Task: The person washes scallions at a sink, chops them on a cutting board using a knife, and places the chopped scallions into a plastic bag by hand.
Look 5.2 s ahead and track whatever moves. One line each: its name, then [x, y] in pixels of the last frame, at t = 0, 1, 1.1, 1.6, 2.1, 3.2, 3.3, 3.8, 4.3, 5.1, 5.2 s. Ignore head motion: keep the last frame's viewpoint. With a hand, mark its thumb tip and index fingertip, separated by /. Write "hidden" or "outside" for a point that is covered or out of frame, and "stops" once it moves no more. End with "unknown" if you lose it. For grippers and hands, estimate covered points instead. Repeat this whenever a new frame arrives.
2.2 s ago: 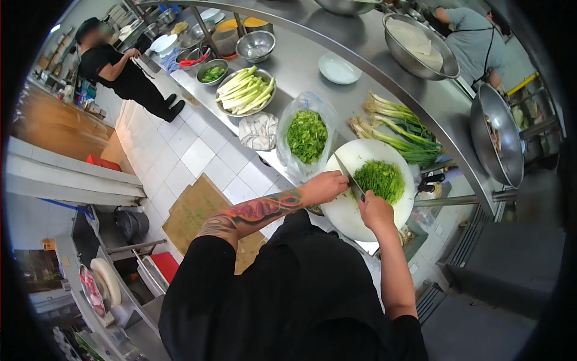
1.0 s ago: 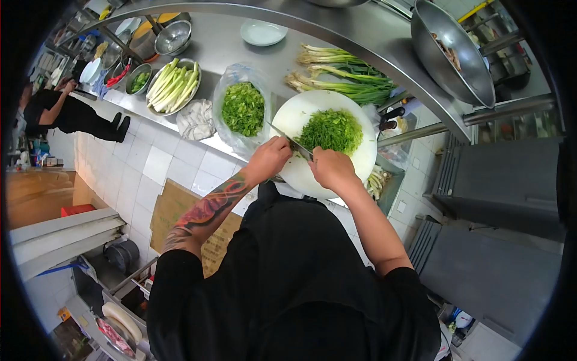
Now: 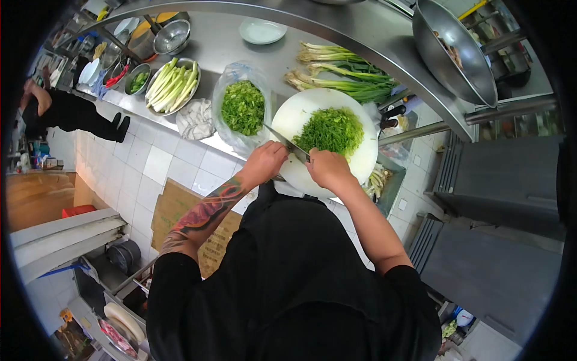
chef's knife with dark handle: [291, 145] [295, 144] [295, 145] [290, 147] [302, 144] [293, 142] [296, 142] [319, 164] [328, 156] [371, 177] [370, 166]
left hand: [285, 157]/[284, 155] [287, 154]/[288, 152] [286, 155]/[288, 152] [282, 158]/[286, 154] [286, 152]/[292, 148] [283, 155]/[287, 152] [284, 154]/[287, 151] [339, 137]/[336, 130] [335, 183]/[350, 162] [331, 154]/[321, 113] [341, 153]/[334, 112]
right hand: [312, 161]/[315, 161] [316, 161]/[318, 159] [317, 162]/[318, 161] [312, 162]/[315, 162] [318, 160]/[326, 159] [311, 159]/[318, 158] [312, 159]/[320, 157] [323, 176]/[331, 170] [344, 184]/[356, 180] [374, 190]/[370, 191] [371, 181]/[365, 182]

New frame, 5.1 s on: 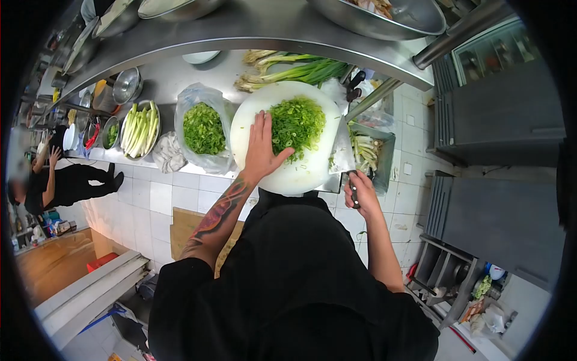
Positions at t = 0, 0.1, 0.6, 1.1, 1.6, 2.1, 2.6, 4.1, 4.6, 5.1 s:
chef's knife with dark handle: [344, 158] [339, 147] [305, 148] [301, 143] [220, 125] [279, 125] [307, 115] [264, 133] [305, 129] [297, 141]
heap of dark green chopped scallions: [290, 131] [294, 129] [289, 129] [285, 129] [203, 122] [201, 129] [201, 129] [201, 129] hidden hidden
heap of light green chopped scallions: [308, 115] [308, 115] [308, 115] [308, 115] [308, 115] [308, 115] [286, 123] [260, 122] [203, 127] [203, 127]
left hand: [293, 148]/[268, 111] [302, 144]/[281, 106] [313, 129]/[307, 118] [302, 127]/[298, 119] [205, 114]/[196, 105] [217, 127]/[209, 106] [244, 108]/[247, 102] [264, 117]/[261, 111] [211, 116]/[195, 100] [267, 136]/[261, 117]
right hand: [350, 171]/[347, 173] [344, 162]/[340, 165] [301, 162]/[303, 164] [295, 172]/[294, 168] [221, 139]/[222, 140] [290, 149]/[291, 134] [314, 143]/[315, 127] [263, 160]/[263, 151] [311, 153]/[314, 139] [309, 160]/[311, 145]

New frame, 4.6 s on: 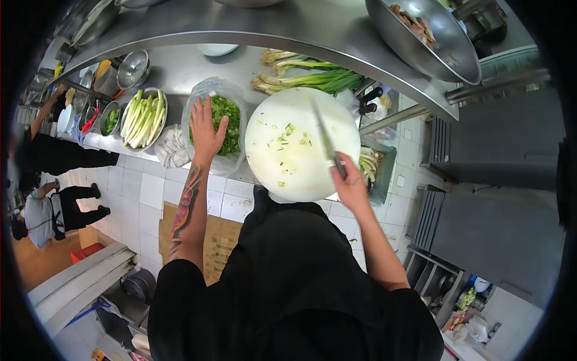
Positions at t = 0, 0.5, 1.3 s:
chef's knife with dark handle: [326, 140] [317, 150] [319, 162]
left hand: [228, 114]/[212, 95] [285, 141]/[280, 121] [277, 147]/[270, 126]
right hand: [330, 164]/[334, 150] [327, 171]/[330, 156] [329, 188]/[328, 170]

